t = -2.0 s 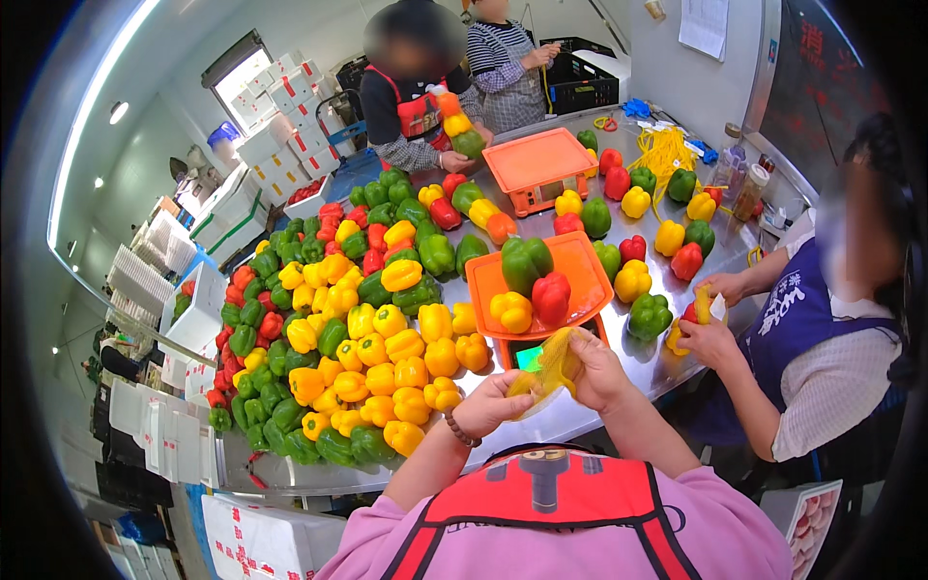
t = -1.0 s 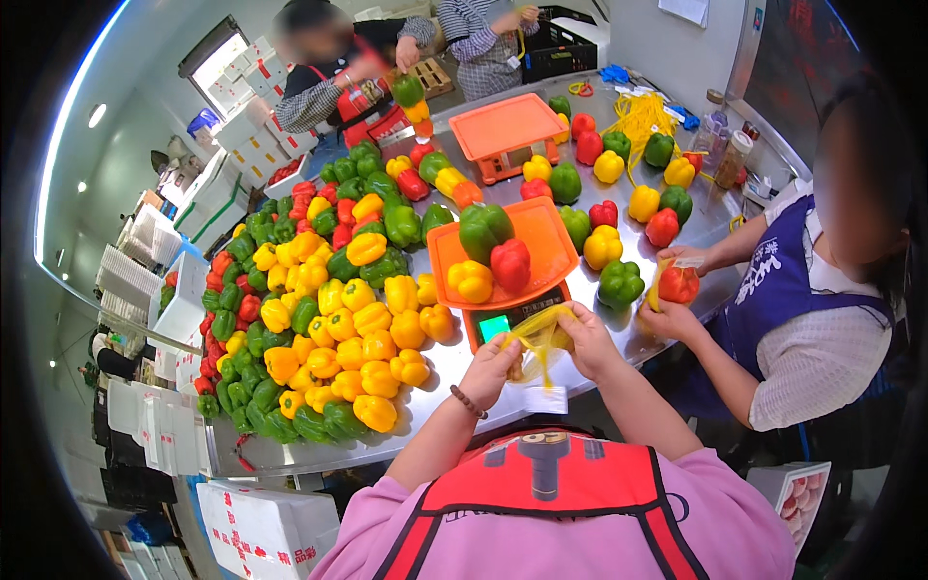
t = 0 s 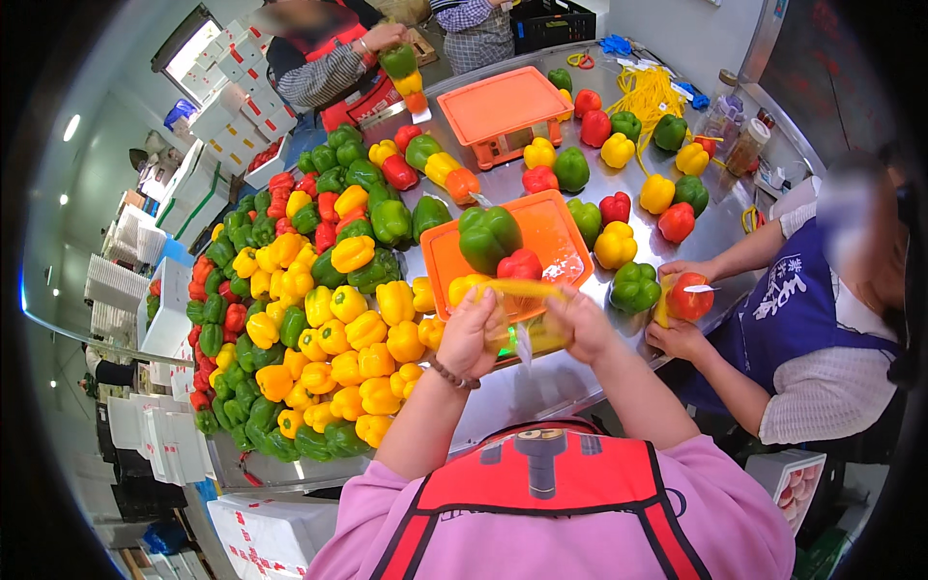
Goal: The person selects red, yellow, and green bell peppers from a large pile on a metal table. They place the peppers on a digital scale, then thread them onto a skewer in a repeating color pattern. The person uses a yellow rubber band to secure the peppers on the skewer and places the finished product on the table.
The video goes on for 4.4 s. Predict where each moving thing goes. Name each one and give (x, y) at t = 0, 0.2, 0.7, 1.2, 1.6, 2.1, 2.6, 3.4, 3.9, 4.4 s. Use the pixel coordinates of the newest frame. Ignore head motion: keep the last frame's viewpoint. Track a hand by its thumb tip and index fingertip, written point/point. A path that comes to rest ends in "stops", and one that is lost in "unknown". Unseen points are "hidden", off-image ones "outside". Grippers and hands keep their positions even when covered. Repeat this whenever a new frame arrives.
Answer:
yellow mesh bag: (515, 307) (528, 267) (536, 247) (549, 244) (469, 269) (465, 258) (476, 283) (481, 270) (477, 212) (482, 216)
red bell pepper: (519, 268) (519, 268) (534, 266) (546, 268) (476, 287) (469, 275) (471, 288) (482, 279) (459, 182) (464, 189)
yellow bell pepper: (464, 290) (464, 290) (464, 290) (464, 290) (464, 290) (464, 290) (483, 309) (481, 256) (480, 221) (485, 226)
green bell pepper: (489, 236) (489, 236) (489, 236) (489, 236) (489, 236) (489, 236) (489, 236) (489, 236) (495, 254) (499, 255)
left hand: (492, 286)/(505, 278) (504, 246)/(511, 241) (512, 254)/(508, 247) (525, 249)/(521, 238) (444, 267)/(450, 254) (440, 252)/(444, 243) (452, 269)/(457, 256) (441, 252)/(455, 239) (451, 197)/(463, 200) (453, 202)/(462, 198)
right hand: (554, 296)/(542, 289) (558, 241)/(551, 239) (545, 242)/(542, 236) (556, 245)/(549, 230) (488, 252)/(477, 246) (480, 239)/(470, 238) (491, 259)/(484, 260) (494, 239)/(489, 236) (502, 183)/(498, 186) (521, 198)/(520, 204)

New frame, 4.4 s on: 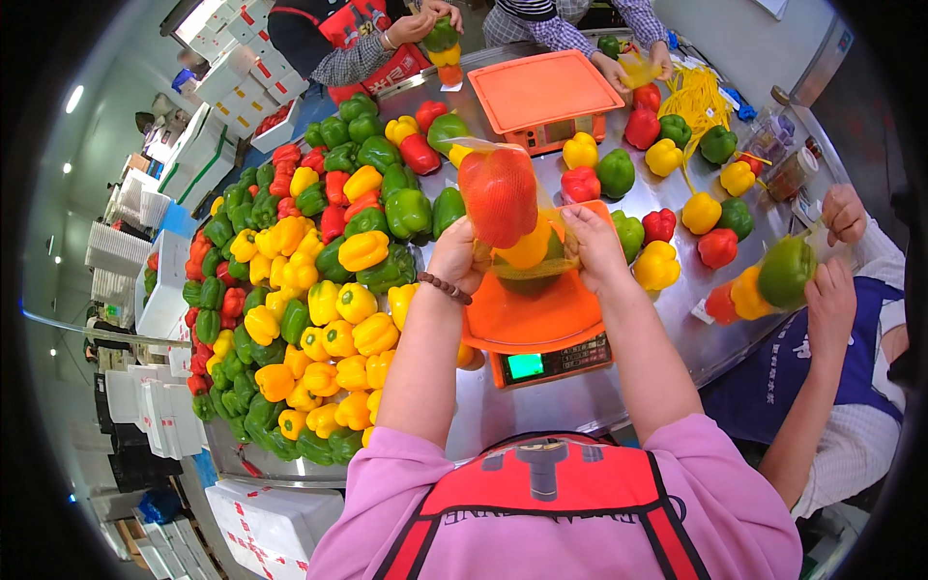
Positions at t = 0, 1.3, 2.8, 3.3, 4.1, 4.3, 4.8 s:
yellow mesh bag: (518, 228) (477, 280) (507, 476) (482, 451) (493, 465) (502, 417) (497, 374)
red bell pepper: (499, 193) (425, 270) hidden (485, 496) (481, 488) (523, 459) (526, 418)
yellow bell pepper: (522, 242) (490, 300) hidden outside (477, 545) (484, 529) (506, 465)
green bell pepper: (531, 270) (528, 297) (507, 548) (472, 503) (487, 506) (487, 439) (485, 383)
left hand: (486, 210)/(497, 205) (473, 251)/(483, 246) (465, 467)/(458, 455) (466, 418)/(459, 412) (521, 431)/(525, 407) (485, 378)/(502, 359) (466, 319)/(493, 327)
right hand: (565, 209)/(562, 215) (551, 257)/(540, 265) (549, 465)/(561, 447) (491, 427)/(494, 407) (463, 456)/(462, 438) (510, 396)/(504, 371) (515, 419)/(530, 373)

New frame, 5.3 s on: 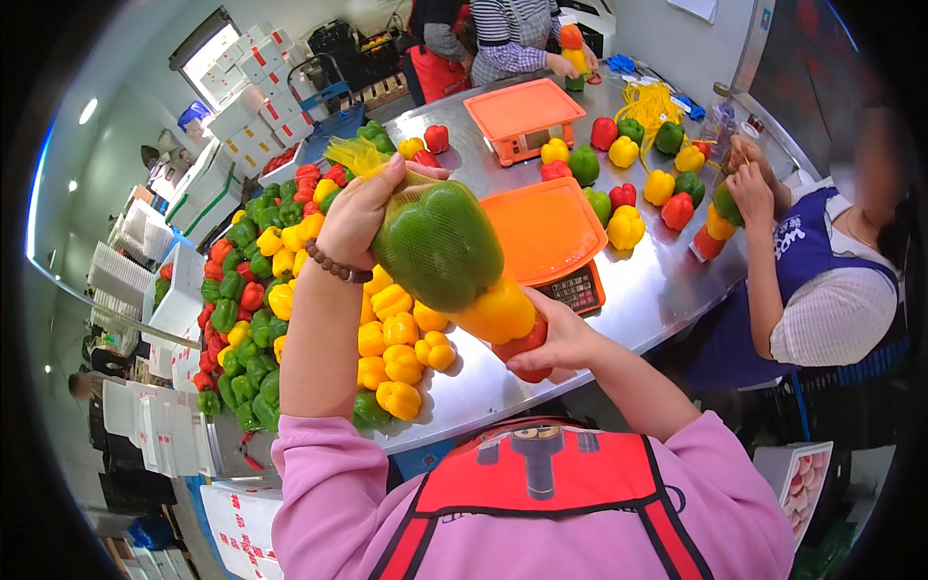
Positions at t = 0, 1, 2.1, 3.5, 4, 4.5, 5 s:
yellow mesh bag: (461, 275) (489, 479) (418, 334) (471, 303) (464, 295) (457, 307) (461, 288)
red bell pepper: (523, 348) hidden (437, 390) hidden hidden hidden (480, 338)
yellow bell pepper: (493, 307) hidden (430, 375) hidden hidden hidden (476, 321)
green bell pepper: (438, 244) (510, 462) (418, 328) (476, 299) (468, 291) (462, 313) (463, 292)
left hand: (401, 156)/(440, 174) (496, 461)/(477, 433) (404, 292)/(389, 290) (460, 301)/(447, 329) (451, 301)/(451, 308) (443, 306)/(442, 310) (459, 285)/(449, 266)
right hand: (513, 369)/(500, 292) (578, 453)/(416, 366) (511, 276)/(478, 278) (461, 323)/(451, 339) (449, 333)/(450, 325) (464, 311)/(466, 293) (471, 254)/(471, 254)

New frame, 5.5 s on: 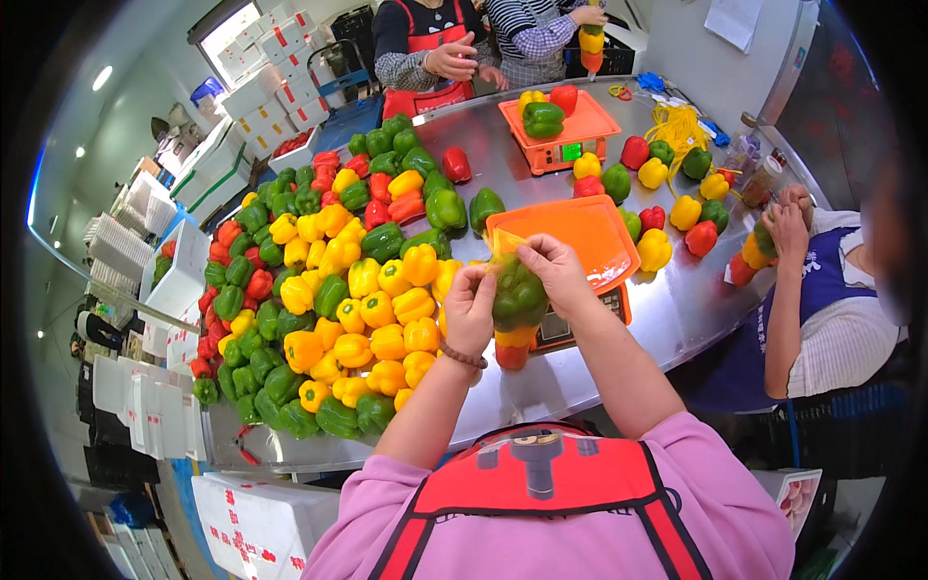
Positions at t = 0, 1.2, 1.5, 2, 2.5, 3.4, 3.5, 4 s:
yellow mesh bag: (515, 294) (524, 293) (523, 300) (499, 313) (490, 334) (485, 351) stops
red bell pepper: (510, 354) (506, 352) (503, 359) (483, 373) (496, 387) (494, 398) stops
yellow bell pepper: (515, 333) (515, 329) (513, 338) (488, 354) (496, 374) (494, 389) hidden hidden
green bell pepper: (518, 296) (527, 286) (529, 296) (499, 313) (490, 337) (490, 358) (495, 363) (494, 366)
left hand: (492, 277)/(493, 274) (496, 277)/(489, 280) (488, 279)/(483, 297) (462, 263)/(473, 283) (462, 306)/(471, 286) (470, 320)/(474, 315) (472, 323)/(472, 316) (480, 339)/(463, 302)
right hand: (518, 251)/(516, 249) (565, 233)/(565, 232) (556, 243)/(562, 239) (552, 244)/(552, 244) (512, 273)/(515, 275) (490, 316)/(481, 305) (487, 324)/(476, 313) (486, 330)/(486, 319)

